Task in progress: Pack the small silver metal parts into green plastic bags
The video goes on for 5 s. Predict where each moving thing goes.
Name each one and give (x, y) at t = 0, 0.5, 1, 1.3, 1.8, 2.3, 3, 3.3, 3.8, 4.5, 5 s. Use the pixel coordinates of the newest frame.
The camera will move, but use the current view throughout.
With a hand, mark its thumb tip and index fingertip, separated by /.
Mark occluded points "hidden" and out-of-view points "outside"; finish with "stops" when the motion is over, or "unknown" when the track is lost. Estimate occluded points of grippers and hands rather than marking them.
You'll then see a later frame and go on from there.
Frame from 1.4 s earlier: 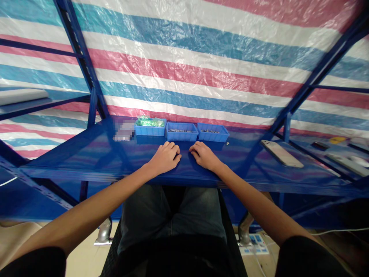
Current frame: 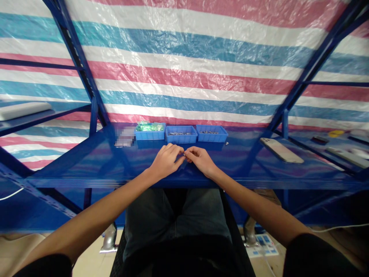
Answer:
small silver screw: (227, 143) (227, 143) (227, 143) (227, 143) (227, 143) (227, 143) (226, 144) (226, 145) (213, 150) (189, 160) (189, 159)
right hand: (184, 152)/(185, 156) (185, 155)/(186, 154) (187, 155)/(186, 160) (186, 156)/(185, 154) (188, 151)/(188, 160) (186, 156)/(184, 156) (219, 134)/(221, 133) (225, 142)/(231, 132) (215, 152)/(211, 150) (189, 162)/(189, 155) (190, 161)/(189, 164)

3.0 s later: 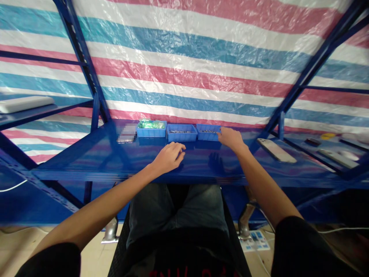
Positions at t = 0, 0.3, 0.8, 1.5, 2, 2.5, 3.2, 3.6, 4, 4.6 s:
small silver metal sleeve: (183, 151) (183, 152) (185, 153) (187, 155) (187, 156) (189, 156) (188, 154) stops
small silver screw: (225, 143) (225, 144) (212, 148) (189, 156) (189, 156) (189, 155) (189, 154) (189, 155) (189, 155) hidden
left hand: (183, 153)/(185, 150) (183, 154)/(186, 152) (184, 155)/(186, 155) (187, 158)/(188, 156) (187, 159)/(189, 155) (188, 157)/(187, 158) (187, 158)/(186, 156) (186, 159)/(187, 155) (187, 158)/(187, 156) (174, 148)/(175, 147)
right hand: (218, 133)/(220, 133) (224, 142)/(230, 132) (214, 151)/(211, 148) (189, 159)/(189, 152) (190, 157)/(189, 161) (190, 159)/(189, 160) (190, 158)/(189, 154) (191, 156)/(190, 159) (191, 157)/(190, 156) (214, 132)/(219, 129)

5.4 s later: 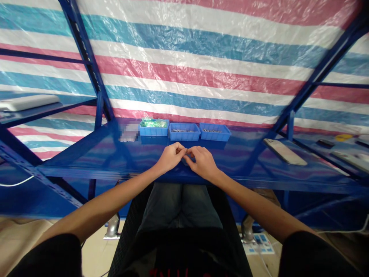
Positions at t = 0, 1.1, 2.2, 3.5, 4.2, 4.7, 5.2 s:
left hand: (187, 149)/(184, 153) (189, 149)/(188, 152) (191, 153)/(190, 150) (192, 152)/(194, 153) (193, 161)/(195, 163) (176, 141)/(175, 131) (183, 151)/(176, 137)
right hand: (184, 156)/(186, 155) (191, 152)/(189, 151) (192, 149)/(192, 157) (223, 122)/(223, 116) (219, 136)/(225, 131) (221, 143)/(224, 140) unknown

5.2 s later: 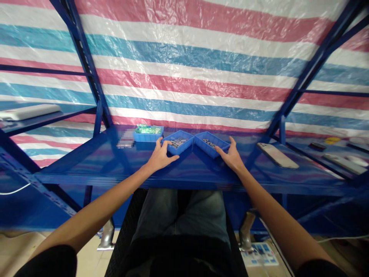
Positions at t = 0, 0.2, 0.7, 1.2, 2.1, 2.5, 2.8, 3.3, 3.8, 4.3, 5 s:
blue plastic bin: (178, 142) (176, 143) (175, 139) (181, 141) (174, 141) stops
blue plastic bin: (209, 143) (209, 144) (200, 144) (198, 143) (201, 141) (202, 142) (207, 142) (206, 142) stops
bunch of silver metal sleeves: (178, 143) (176, 143) (174, 140) (181, 145) (172, 143) (170, 144) (173, 145) (179, 146) (189, 149) (188, 150) (187, 151)
bunch of small silver screws: (209, 143) (209, 144) (199, 144) (196, 144) (197, 144) (197, 144) (202, 144) (201, 144) stops
left hand: (178, 156)/(172, 142) (176, 157)/(171, 146) (174, 155)/(174, 145) (177, 154)/(187, 146) (158, 147)/(163, 140) (158, 150)/(166, 142) (162, 148)/(173, 139) (169, 151)/(180, 141) (178, 155)/(179, 139) stops

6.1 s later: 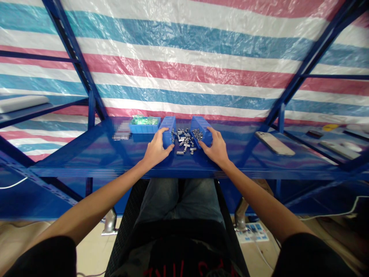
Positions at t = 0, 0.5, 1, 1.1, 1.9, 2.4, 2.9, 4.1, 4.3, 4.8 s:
blue plastic bin: (168, 131) (168, 131) (168, 130) (168, 130) (170, 130) (170, 130) (169, 127) (170, 123) (168, 124) (166, 123)
blue plastic bin: (200, 131) (200, 130) (200, 130) (200, 130) (200, 130) (200, 129) (200, 129) (204, 127) (213, 126) (208, 127)
left hand: (172, 145)/(168, 129) (172, 145)/(170, 129) (172, 145)/(170, 129) (172, 145)/(170, 129) (172, 146)/(172, 130) (171, 145)/(173, 129) (167, 145)/(173, 132) (166, 143)/(170, 130) (165, 143)/(169, 129) (168, 140)/(161, 125)

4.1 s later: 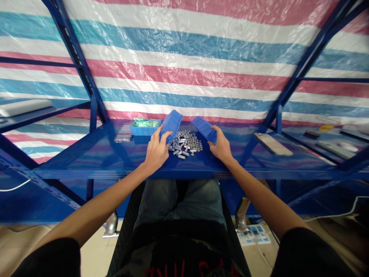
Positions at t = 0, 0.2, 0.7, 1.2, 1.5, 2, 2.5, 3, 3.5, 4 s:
blue plastic bin: (171, 125) (169, 126) (167, 125) (169, 126) (168, 126) (179, 114) (178, 119) (177, 123) stops
blue plastic bin: (204, 129) (213, 128) (207, 129) (212, 128) (211, 128) (217, 130) (218, 129) (227, 130) (216, 127) (202, 123)
left hand: (167, 145)/(171, 132) (166, 144)/(170, 131) (169, 141)/(163, 127) (172, 142)/(165, 127) (170, 141)/(165, 125) (170, 109)/(166, 105) unknown
right hand: (211, 142)/(212, 127) (215, 139)/(221, 124) (215, 141)/(216, 126) (215, 137)/(222, 124) (215, 138)/(219, 125) (222, 134)/(227, 126) (222, 133)/(229, 124) (234, 132)/(243, 128) (220, 132)/(219, 127) (207, 128)/(205, 124)

